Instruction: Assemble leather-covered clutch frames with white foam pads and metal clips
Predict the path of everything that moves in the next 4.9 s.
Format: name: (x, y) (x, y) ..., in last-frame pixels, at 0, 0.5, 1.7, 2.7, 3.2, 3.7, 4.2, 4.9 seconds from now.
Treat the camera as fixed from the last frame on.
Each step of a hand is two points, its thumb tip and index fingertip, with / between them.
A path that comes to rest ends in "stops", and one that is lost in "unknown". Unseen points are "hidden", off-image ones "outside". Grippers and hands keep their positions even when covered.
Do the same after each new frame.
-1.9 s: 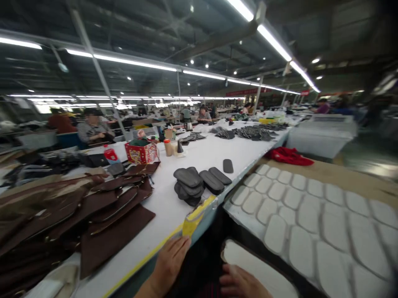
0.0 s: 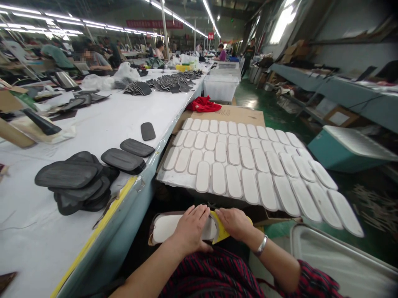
oval clutch frame with white foam pad: (179, 228) (189, 234) (179, 234) (180, 233) (178, 234) (181, 240) (180, 239) (176, 240)
yellow plastic scraper: (224, 228) (235, 239) (223, 227) (203, 214) (167, 212) (179, 222) (220, 260) (142, 290)
left hand: (212, 254)/(211, 210) (208, 262)/(205, 207) (212, 251)/(209, 201) (144, 225)/(160, 218) (139, 222)/(161, 219) (153, 226)/(162, 218) (158, 224)/(161, 219) (130, 226)/(155, 216)
right hand: (218, 211)/(221, 220) (231, 219)/(233, 227) (219, 212)/(223, 217) (194, 204)/(201, 210) (149, 213)/(161, 212) (162, 218)/(174, 218) (215, 255)/(214, 254) (142, 267)/(144, 276)

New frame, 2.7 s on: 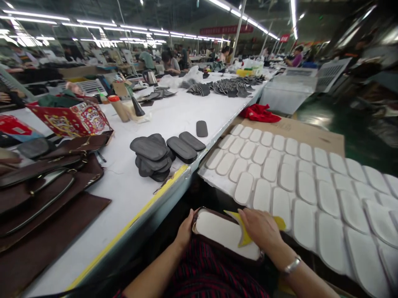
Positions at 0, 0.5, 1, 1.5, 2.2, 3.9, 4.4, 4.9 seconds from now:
oval clutch frame with white foam pad: (225, 233) (227, 236) (230, 241) (226, 237) (225, 236) hidden hidden (228, 238)
yellow plastic scraper: (249, 227) (213, 208) (223, 222) (273, 286) (186, 263) hidden hidden hidden
left hand: (193, 209)/(203, 209) (189, 205)/(204, 211) (202, 214)/(208, 211) (205, 214)/(206, 211) (185, 205)/(203, 206) unknown
right hand: (242, 212)/(247, 222) (198, 201)/(206, 205) (209, 210)/(216, 216) (269, 278)/(263, 275) (190, 244)/(187, 252) unknown

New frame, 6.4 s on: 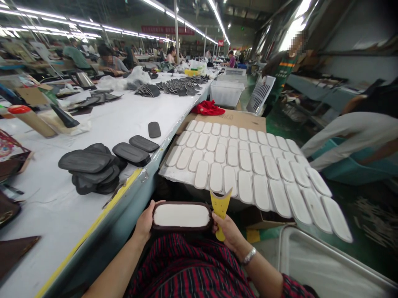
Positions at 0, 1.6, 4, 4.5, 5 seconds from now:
yellow plastic scraper: (220, 212) (229, 194) hidden (70, 230) (70, 230)
oval brown leather piece with gray back: (85, 161) (85, 161) (80, 161) (107, 181) (195, 231)
left hand: (156, 201)/(163, 200) (162, 203)/(161, 195) (58, 160)/(64, 161) (63, 195)/(63, 190) (152, 229)/(154, 235)
right hand: (213, 214)/(215, 218) (219, 191)/(216, 197) unknown

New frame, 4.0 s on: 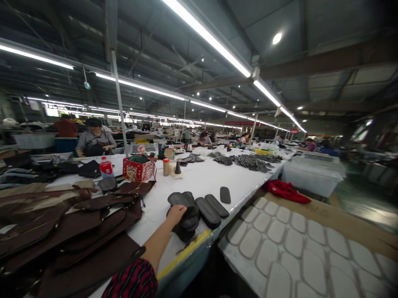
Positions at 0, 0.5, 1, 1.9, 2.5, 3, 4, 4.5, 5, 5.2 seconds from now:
oval brown leather piece with gray back: (180, 200) (206, 233) outside outside outside outside outside outside stops
left hand: (183, 200)/(182, 200) (199, 234)/(194, 228) outside outside outside (214, 291)/(215, 296) outside/(227, 283) outside outside outside

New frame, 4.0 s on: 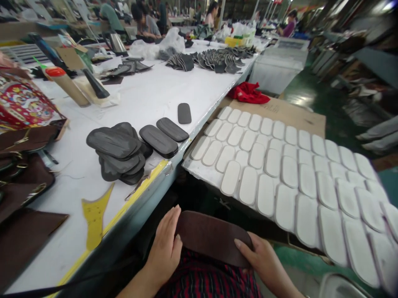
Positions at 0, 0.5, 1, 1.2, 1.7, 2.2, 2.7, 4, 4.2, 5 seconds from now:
left hand: (179, 235)/(182, 211) (196, 255)/(198, 233) (194, 260)/(196, 230) (201, 260)/(204, 234) (211, 258)/(220, 233) (233, 266)/(241, 245) (239, 272)/(247, 269) (180, 242)/(176, 219) (179, 242)/(175, 217) (176, 236)/(178, 219)
right hand: (236, 239)/(236, 246) (239, 241)/(236, 242) (245, 247)/(247, 254) (246, 246)/(250, 258) (250, 246)/(253, 260) (253, 245)/(259, 259) (252, 252)/(253, 250) (192, 270)/(185, 228) (188, 270)/(178, 227) (192, 286)/(181, 250)

